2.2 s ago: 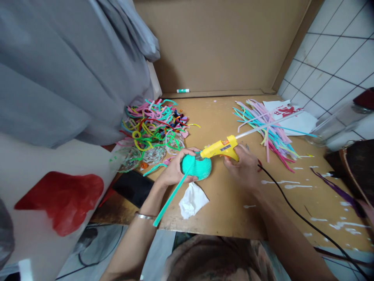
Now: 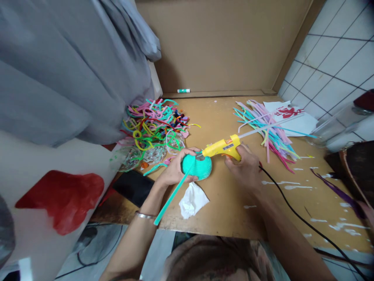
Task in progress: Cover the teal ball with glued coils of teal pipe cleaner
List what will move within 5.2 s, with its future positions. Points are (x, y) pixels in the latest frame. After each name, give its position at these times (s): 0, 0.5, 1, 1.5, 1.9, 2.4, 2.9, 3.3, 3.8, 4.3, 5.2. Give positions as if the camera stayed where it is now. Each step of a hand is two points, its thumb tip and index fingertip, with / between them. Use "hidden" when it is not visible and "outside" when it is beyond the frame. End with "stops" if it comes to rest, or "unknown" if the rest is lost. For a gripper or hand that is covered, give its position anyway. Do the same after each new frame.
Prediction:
yellow hot glue gun: (225, 147) (234, 141) (234, 147) (233, 148) (232, 149) (235, 151) stops
teal pipe cleaner: (171, 197) (172, 196) (176, 194) (176, 195) (177, 195) (178, 197) (235, 158) stops
right hand: (228, 156)/(230, 156) (232, 151)/(238, 151) (235, 152)/(241, 149) (231, 152)/(239, 150) (231, 150)/(239, 147) (192, 172)/(188, 168) (208, 159)/(206, 161) (207, 159)/(206, 161) stops

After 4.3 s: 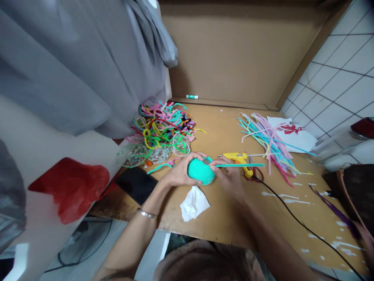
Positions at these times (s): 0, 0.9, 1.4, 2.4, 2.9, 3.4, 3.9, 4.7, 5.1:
teal pipe cleaner: (239, 165) (239, 165) (238, 165) (230, 176) (229, 176) (229, 176) (230, 175) (195, 188) (197, 183)
left hand: (203, 186)/(203, 162) (202, 184)/(202, 158) (203, 181)/(201, 161) (201, 179)/(202, 156) (203, 180)/(202, 160) (208, 186)/(203, 161) (208, 180)/(202, 162) (204, 179)/(198, 160) (203, 178)/(196, 158)
right hand: (212, 166)/(210, 169) (212, 166)/(210, 168) (211, 165)/(209, 168) (207, 166)/(203, 168) (207, 166)/(203, 168) (207, 165)/(203, 169) (206, 165)/(203, 168) (236, 157)/(237, 155) (233, 162)/(245, 162)

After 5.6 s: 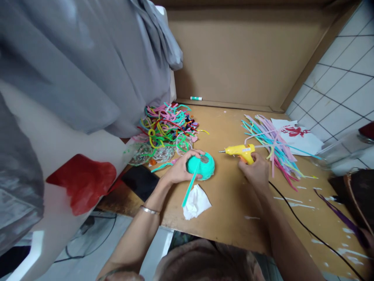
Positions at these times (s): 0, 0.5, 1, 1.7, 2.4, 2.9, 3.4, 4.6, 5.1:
yellow hot glue gun: (242, 151) (228, 153) stops
right hand: (240, 160)/(245, 158) (229, 160)/(234, 160) (230, 162)/(232, 163) stops

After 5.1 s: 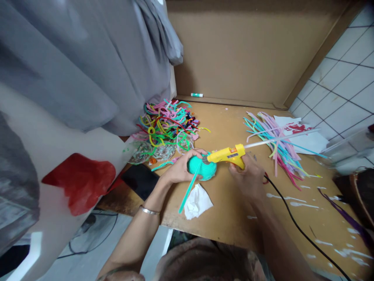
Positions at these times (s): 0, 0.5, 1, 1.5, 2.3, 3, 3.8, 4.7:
yellow hot glue gun: (230, 155) (234, 153) (240, 153) (240, 156) (243, 160) stops
teal pipe cleaner: (188, 191) (188, 191) (188, 188) (189, 187) (232, 172) (237, 160) (235, 160) (232, 161)
right hand: (233, 163)/(235, 163) (233, 161)/(238, 162) (239, 159)/(245, 158) (237, 158)/(246, 157) (214, 166)/(208, 166) (215, 160)/(215, 162) (214, 162)/(214, 165) (213, 165)/(213, 167)

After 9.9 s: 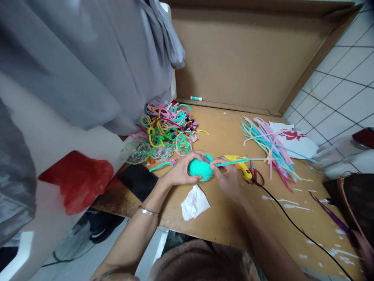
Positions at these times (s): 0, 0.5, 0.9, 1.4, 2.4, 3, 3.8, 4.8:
teal pipe cleaner: (231, 163) (231, 163) (230, 164) (230, 164) (225, 172) (226, 164) (223, 164) (210, 171)
right hand: (212, 165)/(212, 168) (212, 165)/(212, 168) (212, 166)/(211, 168) (213, 165)/(211, 169) (209, 165)/(206, 167) (207, 163)/(205, 166) (207, 164)/(209, 167) (232, 164)/(243, 164)

